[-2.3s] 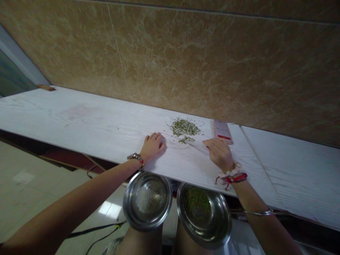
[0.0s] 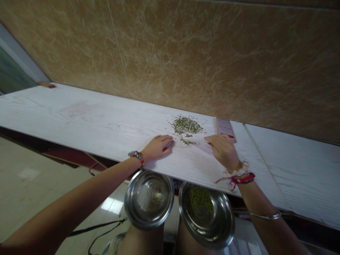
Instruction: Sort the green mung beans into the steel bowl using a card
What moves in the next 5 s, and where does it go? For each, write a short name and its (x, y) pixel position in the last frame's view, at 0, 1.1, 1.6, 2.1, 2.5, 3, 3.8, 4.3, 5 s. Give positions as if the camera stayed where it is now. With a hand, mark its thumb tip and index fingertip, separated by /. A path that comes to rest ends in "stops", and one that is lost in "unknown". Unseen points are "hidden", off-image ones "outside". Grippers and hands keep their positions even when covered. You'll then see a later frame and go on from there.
translucent white card: (202, 142) (212, 149) (216, 150) (215, 151) (212, 152) (211, 149) (208, 146) (211, 152) (215, 155)
small batch of green mung beans: (188, 142) (193, 145) stops
right hand: (210, 141)/(202, 140) (223, 149)/(215, 147) (226, 149)/(219, 147) (226, 151)/(218, 148) (224, 151)/(216, 149) (223, 149)/(214, 146) (217, 143)/(208, 142) (222, 149)/(213, 149) (227, 152)/(219, 151)

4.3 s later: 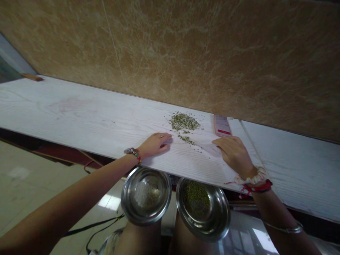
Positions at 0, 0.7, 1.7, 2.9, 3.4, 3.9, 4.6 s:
small batch of green mung beans: (190, 142) (191, 143) (193, 145) (198, 149) stops

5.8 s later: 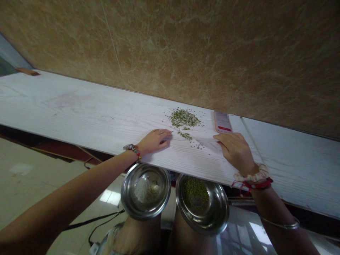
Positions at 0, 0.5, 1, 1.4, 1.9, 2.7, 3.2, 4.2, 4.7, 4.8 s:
translucent white card: (208, 142) (205, 144) (204, 144) (207, 146) (207, 156) (205, 159) (200, 179) (206, 136) (203, 141) (204, 143)
small batch of green mung beans: (198, 145) (198, 146) (197, 147) (199, 148) (201, 153) (201, 162) (199, 187) hidden hidden hidden
left hand: (167, 142)/(172, 136) (168, 142)/(172, 136) (167, 142)/(171, 136) (172, 150)/(178, 145) (172, 152)/(178, 146) (171, 151)/(176, 146) (171, 150)/(176, 146) (170, 148)/(174, 141) stops
right hand: (219, 140)/(211, 140) (214, 142)/(206, 140) (215, 144)/(206, 143) (220, 144)/(211, 143) (221, 152)/(214, 154) (219, 165)/(209, 161) (219, 189)/(206, 185) (214, 135)/(207, 132) (213, 140)/(205, 138) (213, 141)/(205, 140)

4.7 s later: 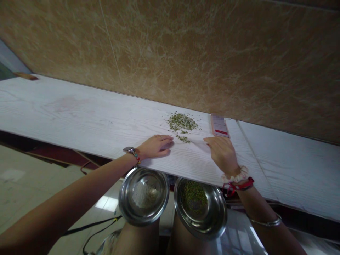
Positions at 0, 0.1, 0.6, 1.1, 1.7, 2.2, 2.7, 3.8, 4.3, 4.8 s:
translucent white card: (200, 145) (200, 146) (199, 144) (204, 153) (210, 160) (209, 160) (209, 162) (206, 153) (203, 154) (203, 155)
right hand: (210, 143)/(202, 142) (210, 144)/(201, 143) (208, 142)/(201, 141) (218, 153)/(206, 151) (223, 160)/(211, 158) (223, 160)/(213, 159) (223, 162)/(213, 160) (217, 152)/(210, 150) (215, 154)/(206, 153) (216, 155)/(206, 153)

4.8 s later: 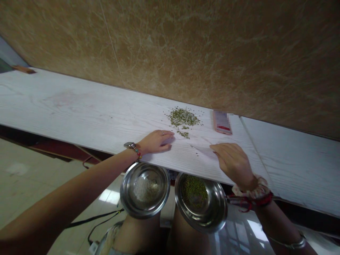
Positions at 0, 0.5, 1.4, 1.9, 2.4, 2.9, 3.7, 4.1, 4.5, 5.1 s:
translucent white card: (205, 150) (205, 150) (207, 149) (205, 146) (204, 147) (201, 149) (202, 180) (204, 151) (203, 141) (200, 144)
right hand: (218, 150)/(207, 149) (218, 151)/(207, 148) (218, 149)/(211, 147) (216, 145)/(210, 143) (215, 147)/(207, 145) (214, 149)/(205, 150) (223, 189)/(212, 190) (217, 154)/(206, 148) (212, 144)/(205, 140) (211, 144)/(203, 142)

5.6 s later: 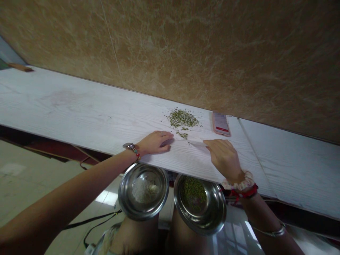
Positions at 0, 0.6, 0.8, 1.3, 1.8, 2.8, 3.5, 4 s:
translucent white card: (199, 145) (197, 148) (194, 148) (187, 145) (191, 148) (185, 154) (199, 157) (201, 173)
left hand: (169, 147)/(172, 141) (169, 146)/(172, 140) (169, 147)/(172, 140) (165, 141)/(170, 134) (163, 139)/(168, 134) (163, 139)/(168, 134) (163, 139)/(168, 135) (166, 143)/(171, 139)
right hand: (209, 146)/(202, 143) (208, 149)/(201, 146) (205, 149)/(197, 147) (198, 146)/(190, 144) (202, 148)/(191, 145) (197, 151)/(188, 152) (211, 156)/(202, 155) (217, 176)/(206, 174)

